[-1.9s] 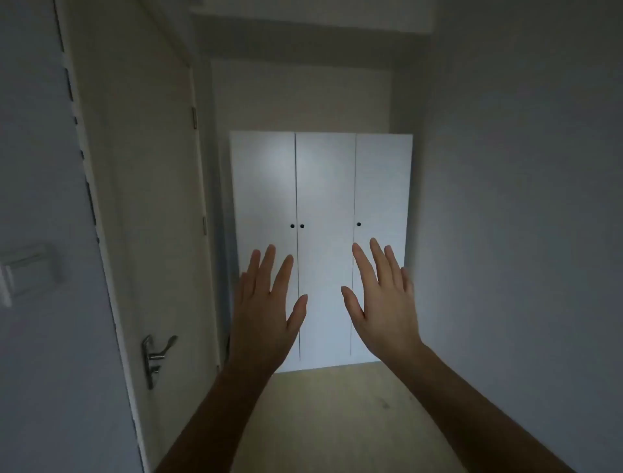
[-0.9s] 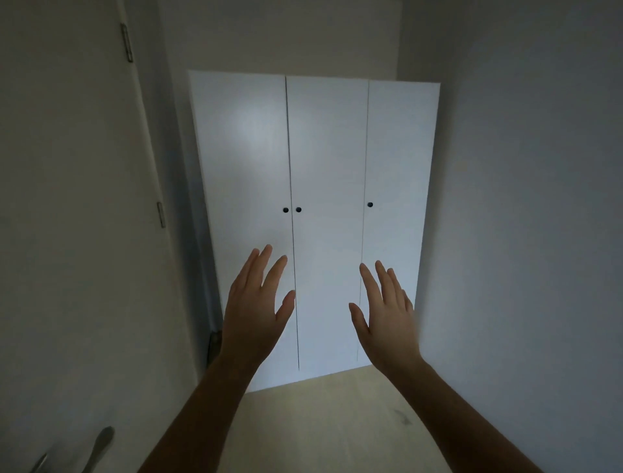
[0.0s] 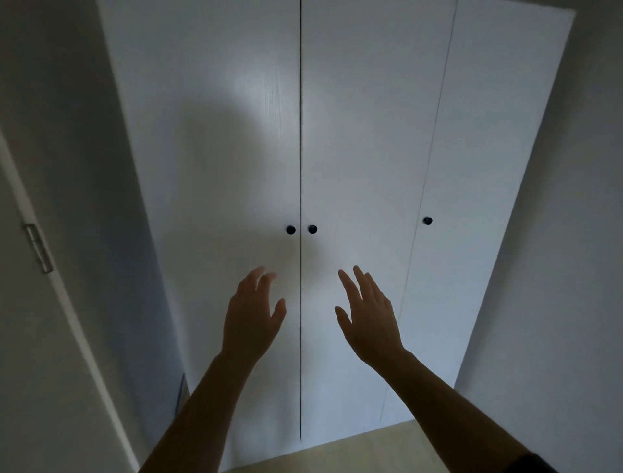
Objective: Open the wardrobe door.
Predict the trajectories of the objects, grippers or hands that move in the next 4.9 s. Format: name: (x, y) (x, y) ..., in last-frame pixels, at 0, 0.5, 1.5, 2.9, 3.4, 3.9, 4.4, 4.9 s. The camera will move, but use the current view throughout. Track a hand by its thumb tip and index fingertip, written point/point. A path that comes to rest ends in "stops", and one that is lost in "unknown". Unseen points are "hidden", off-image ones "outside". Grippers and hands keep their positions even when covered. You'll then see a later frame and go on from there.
white wardrobe door: (226, 234) (226, 234) (223, 246) (127, 333) (130, 306) (74, 306) stops
white wardrobe door: (360, 234) (360, 234) (360, 234) (360, 234) (360, 234) (360, 234) (364, 234) (373, 240)
left hand: (281, 299)/(272, 277) (290, 237)/(284, 223) (295, 239)/(295, 241) (58, 349)/(62, 299) (75, 322)/(10, 281) (223, 265)/(221, 243) (302, 216)/(299, 207) (314, 223)/(313, 222)
right hand: (337, 306)/(344, 269) (315, 243)/(314, 225) (308, 228)/(306, 222) (64, 306)/(53, 269) (149, 289)/(142, 270) (293, 255)/(290, 254) (314, 228)/(310, 225) (322, 239)/(321, 237)

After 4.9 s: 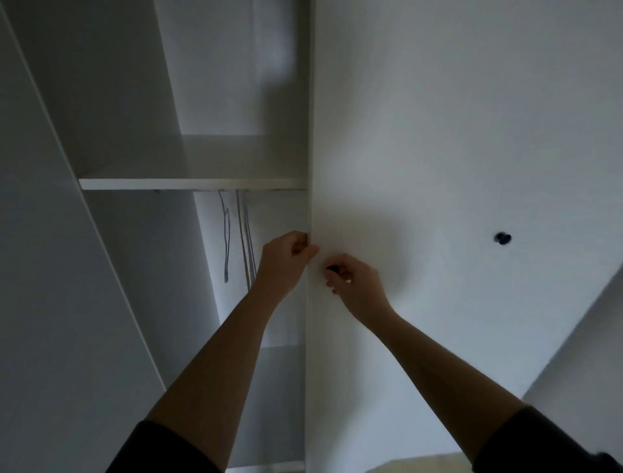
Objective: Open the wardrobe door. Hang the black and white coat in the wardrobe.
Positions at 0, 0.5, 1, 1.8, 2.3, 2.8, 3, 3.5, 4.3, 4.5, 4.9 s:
white wardrobe door: (414, 268) (462, 294) (589, 290) outside outside outside outside hidden hidden hidden hidden
left hand: (314, 246)/(314, 242) (468, 359)/(439, 366) outside outside outside unknown
right hand: (326, 274)/(323, 270) (433, 384)/(461, 353) outside outside outside unknown

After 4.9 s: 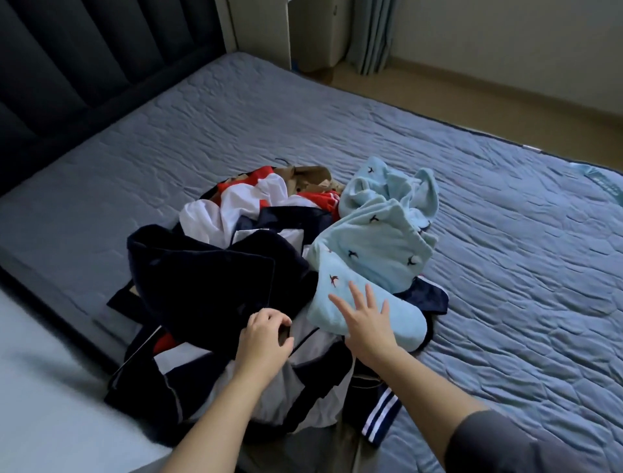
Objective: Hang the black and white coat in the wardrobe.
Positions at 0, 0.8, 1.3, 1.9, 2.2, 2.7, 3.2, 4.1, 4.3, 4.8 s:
black and white zip jacket: (304, 356) (304, 356) (319, 320) (322, 303) (353, 311) (384, 327) (444, 283) (456, 344) (466, 379) (429, 340)
light blue fleece garment: (375, 249) (390, 240) (380, 229) stops
dark navy fleece garment: (214, 288) (192, 285) (182, 377) stops
left hand: (293, 334)/(291, 319) (237, 304)/(237, 289) (325, 343)/(318, 327) (367, 332)/(355, 330) (371, 324)/(357, 330) (566, 207)/(505, 185) (444, 10)/(369, 93) outside/(333, 28) unknown
right hand: (354, 328)/(333, 290) (404, 300)/(404, 297) (376, 333)/(371, 323) (389, 307)/(380, 310) (447, 311)/(442, 319) outside unknown

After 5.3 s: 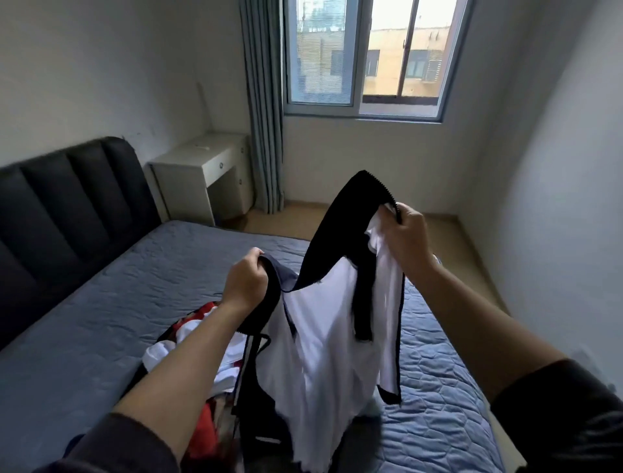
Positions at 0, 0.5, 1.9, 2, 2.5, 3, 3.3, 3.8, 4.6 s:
black and white zip jacket: (321, 351) (409, 373) (387, 426) (387, 426) (379, 437) (382, 435) (389, 436) stops
left hand: (256, 264)/(264, 267) (385, 275)/(396, 284) (374, 462)/(380, 460) outside outside outside outside outside outside
right hand: (382, 206)/(391, 225) (500, 257)/(508, 276) (434, 458)/(427, 462) outside outside outside outside outside outside

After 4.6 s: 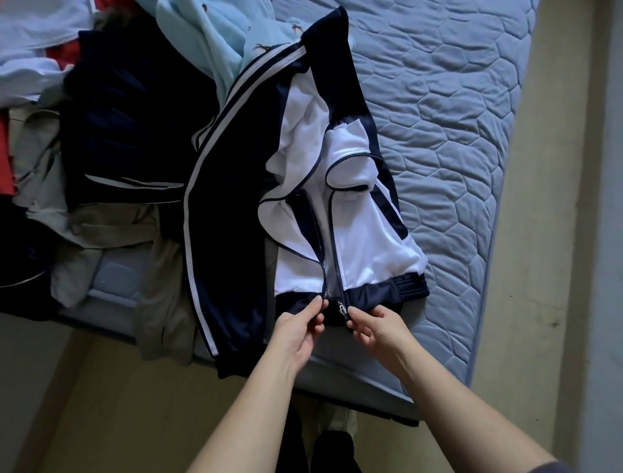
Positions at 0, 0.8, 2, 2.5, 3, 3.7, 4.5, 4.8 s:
left hand: (324, 302)/(326, 307) (324, 302)/(335, 308) (319, 304)/(334, 313) (312, 307)/(323, 316) (323, 314)/(305, 314) (330, 312)/(325, 315) (326, 322)/(310, 332) (327, 318)/(312, 326)
right hand: (345, 310)/(350, 310) (339, 331)/(337, 322) (338, 315)/(339, 317) (334, 329)/(352, 320) (333, 334)/(341, 326) (336, 331)/(344, 326) (337, 325)/(351, 323) (329, 328)/(343, 330)

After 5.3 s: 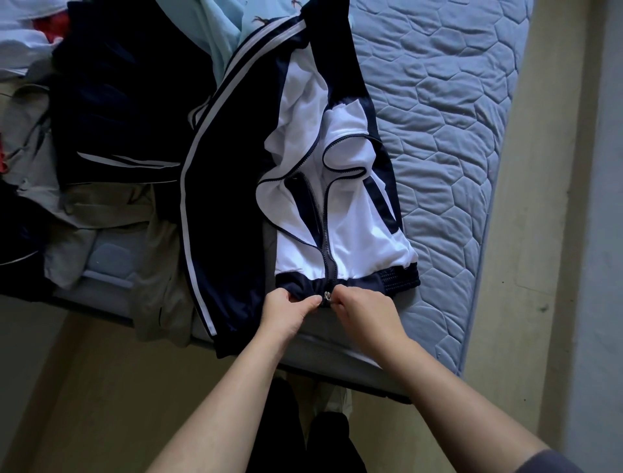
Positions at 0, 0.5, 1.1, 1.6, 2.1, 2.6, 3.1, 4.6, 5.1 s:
black and white zip jacket: (311, 183) (303, 193) (301, 192) (302, 188) (313, 174) (314, 164) hidden hidden hidden
left hand: (319, 296)/(303, 301) (300, 325)/(285, 336) (329, 235)/(316, 254) (286, 294)/(280, 299) (298, 57)/(275, 28) (329, 15)/(311, 21) unknown
right hand: (337, 295)/(339, 299) (358, 242)/(355, 243) (349, 221)/(343, 221) (373, 98)/(366, 104) (354, 143)/(352, 145) (358, 117)/(358, 127) outside unknown

